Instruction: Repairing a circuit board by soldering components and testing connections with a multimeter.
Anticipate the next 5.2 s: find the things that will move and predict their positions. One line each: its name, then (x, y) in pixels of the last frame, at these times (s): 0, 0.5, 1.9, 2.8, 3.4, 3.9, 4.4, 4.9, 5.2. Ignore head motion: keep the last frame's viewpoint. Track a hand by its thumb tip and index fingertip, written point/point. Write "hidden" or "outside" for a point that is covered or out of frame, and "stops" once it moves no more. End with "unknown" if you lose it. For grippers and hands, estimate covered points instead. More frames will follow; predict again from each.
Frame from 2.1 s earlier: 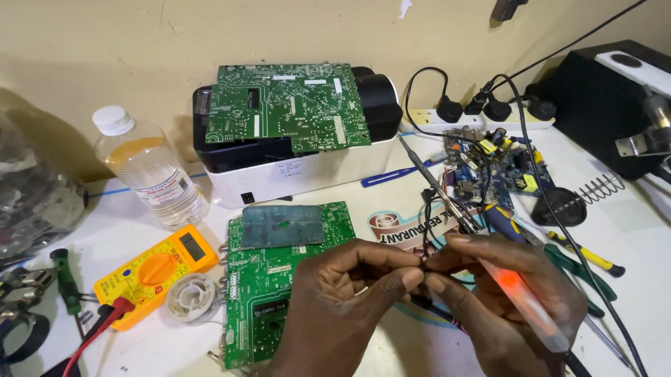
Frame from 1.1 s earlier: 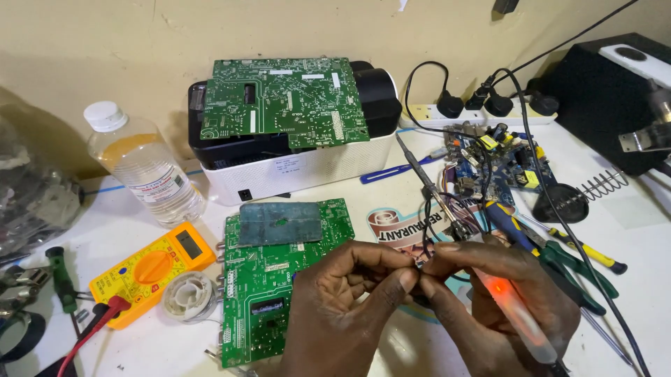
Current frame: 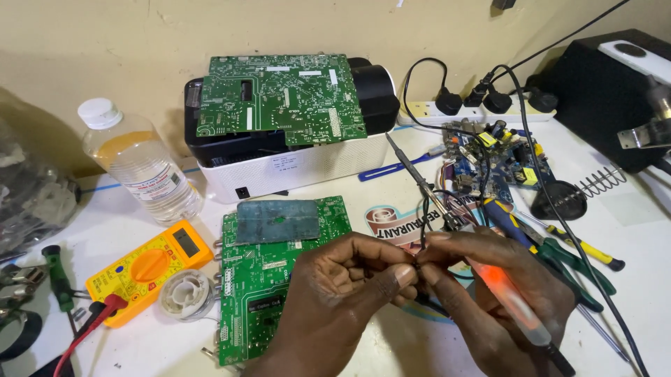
soldering iron with glowing translucent handle: (461, 236) (484, 217) (478, 234) hidden hidden hidden hidden hidden hidden
tiny black electronic component: (416, 264) (366, 220) (362, 219) (368, 241) (360, 279) (354, 310) stops
red and grey multimeter probe: hidden hidden hidden hidden hidden hidden hidden (489, 362) (416, 251)
left hand: (409, 270)/(407, 263) (356, 229)/(360, 216) (355, 229)/(357, 214) (366, 245)/(372, 238) (350, 291)/(354, 308) (349, 294)/(362, 253) (86, 304)/(99, 262) (144, 322)/(155, 277) outside
right hand: (426, 265)/(437, 237) (523, 215)/(495, 207) (501, 231)/(490, 233) unknown

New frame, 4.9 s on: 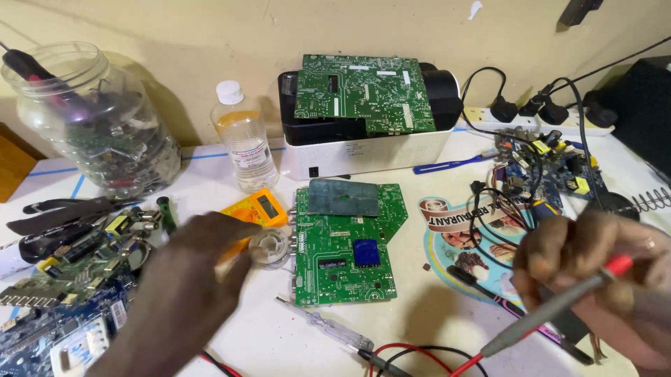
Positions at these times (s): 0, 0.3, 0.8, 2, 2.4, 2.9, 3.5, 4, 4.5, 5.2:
tiny black electronic component: (427, 267) (427, 267) hidden (435, 224) (440, 227) (436, 224) (430, 220) (431, 222) (435, 228) (432, 229)
red and grey multimeter probe: (561, 304) (491, 223) (447, 263) (485, 235) (487, 238) (484, 239) (484, 236) (510, 218) (488, 264) (487, 268)
black and grey multimeter probe: (390, 368) (411, 355) (405, 344) hidden hidden (410, 238) hidden hidden (404, 238) (397, 239)
left hand: (252, 257)/(261, 224) (396, 371)/(403, 344) (428, 345)/(391, 329) (434, 230)/(438, 220) (434, 231)/(436, 233) (431, 232)/(425, 231) (421, 223)/(423, 228) (426, 225)/(427, 232) (430, 232)/(430, 236) (429, 233)/(431, 236)
right hand: (603, 292)/(577, 275) (487, 206)/(445, 208) (426, 275)/(430, 276) (443, 235)/(441, 230) (444, 235)/(444, 230) (444, 238)/(436, 233) (482, 226)/(474, 189) (475, 218)/(455, 204) (439, 234)/(453, 224) (435, 239)/(453, 226)

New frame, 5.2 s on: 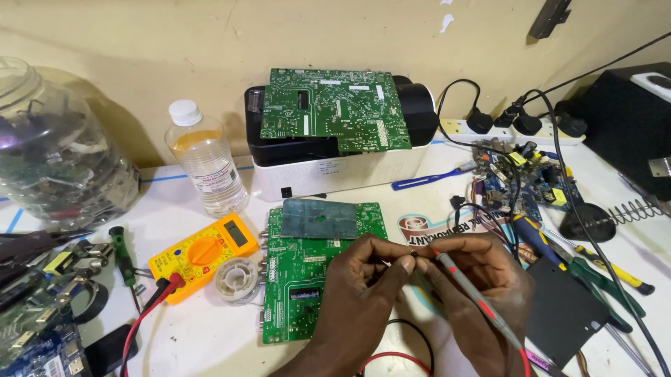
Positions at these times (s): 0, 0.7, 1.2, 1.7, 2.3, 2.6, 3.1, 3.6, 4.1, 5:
red and grey multimeter probe: (473, 294) (484, 286) (490, 295) (482, 300) (482, 297) (479, 280) (488, 240) stops
right hand: (417, 263)/(436, 248) (424, 266)/(441, 245) (425, 262)/(445, 249) (429, 260)/(437, 250) (422, 266)/(431, 252) (434, 262)/(430, 237) (457, 247)/(440, 238) (455, 251)/(442, 240) (452, 253)/(440, 244) (449, 252)/(442, 240)

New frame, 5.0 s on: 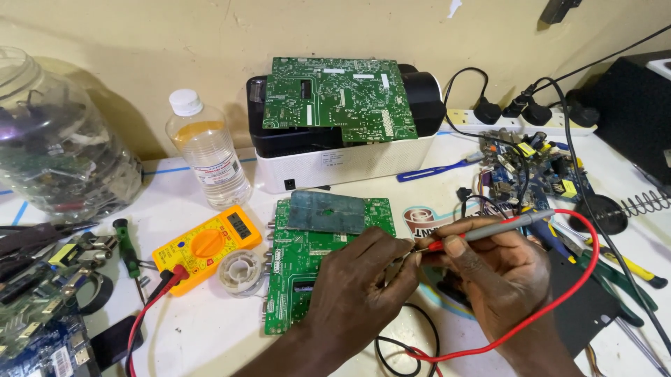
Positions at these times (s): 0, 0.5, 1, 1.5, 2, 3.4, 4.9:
tiny black electronic component: (414, 248) (416, 248) (413, 235) (438, 263) (451, 258) (439, 260) (449, 268)
red and grey multimeter probe: (488, 230) (489, 228) (440, 284) stops
black and grey multimeter probe: (381, 279) (383, 273) (372, 260) (407, 277) (396, 336) stops
left hand: (416, 257)/(416, 251) (416, 259)/(413, 250) (412, 245)/(412, 240) (442, 275)/(436, 258) (453, 268)/(450, 253) (437, 266)/(431, 270) (447, 267)/(442, 259)
right hand: (452, 244)/(445, 233) (459, 241)/(446, 230) (479, 234)/(465, 223) (457, 255)/(453, 255) (462, 263)/(456, 270) (450, 265)/(447, 267) outside

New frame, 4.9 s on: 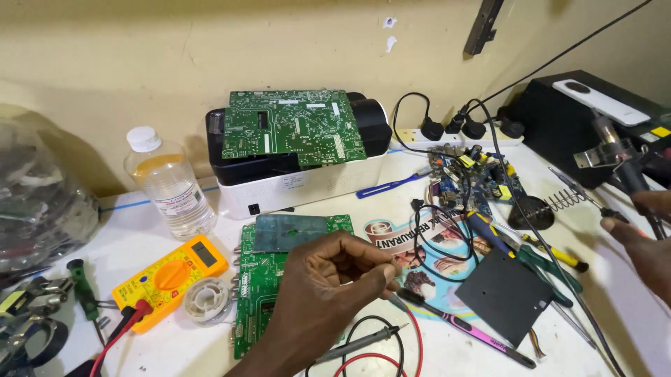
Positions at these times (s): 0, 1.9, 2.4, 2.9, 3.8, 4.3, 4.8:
soldering iron with glowing translucent handle: (612, 216) hidden (626, 243) (632, 264) (535, 274) (505, 251) (464, 275)
black soldering iron stand with coil spring: (544, 207) (551, 219) (560, 225) (563, 231) (544, 222) stops
blue-grey and brown rectangular pad: (289, 232) (289, 232) (289, 232) (289, 232) (302, 228) (380, 228) (376, 246)
left hand: (394, 267)/(390, 261) (505, 246)/(534, 232) (535, 232)/(548, 226) (533, 234)/(546, 223) (290, 234)/(308, 197) (377, 242)/(394, 229) (350, 262)/(382, 252)

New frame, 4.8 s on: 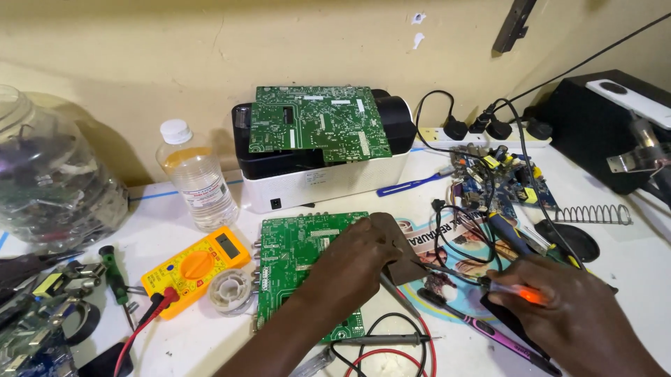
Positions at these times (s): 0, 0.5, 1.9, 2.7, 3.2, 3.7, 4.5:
soldering iron with glowing translucent handle: (489, 283) (500, 297) (481, 270) (474, 271) (474, 272) (473, 271) (491, 258)
blue-grey and brown rectangular pad: (396, 248) (401, 249) (411, 236) stops
left hand: (369, 263)/(402, 254) (381, 269)/(401, 257) (392, 230)/(393, 224) (396, 231)/(397, 226) stops
right hand: (496, 303)/(500, 290) (503, 309)/(511, 301) (481, 276)/(495, 269) (475, 279)/(488, 272) (475, 279)/(488, 271) (475, 277)/(487, 270) (492, 266)/(506, 258)

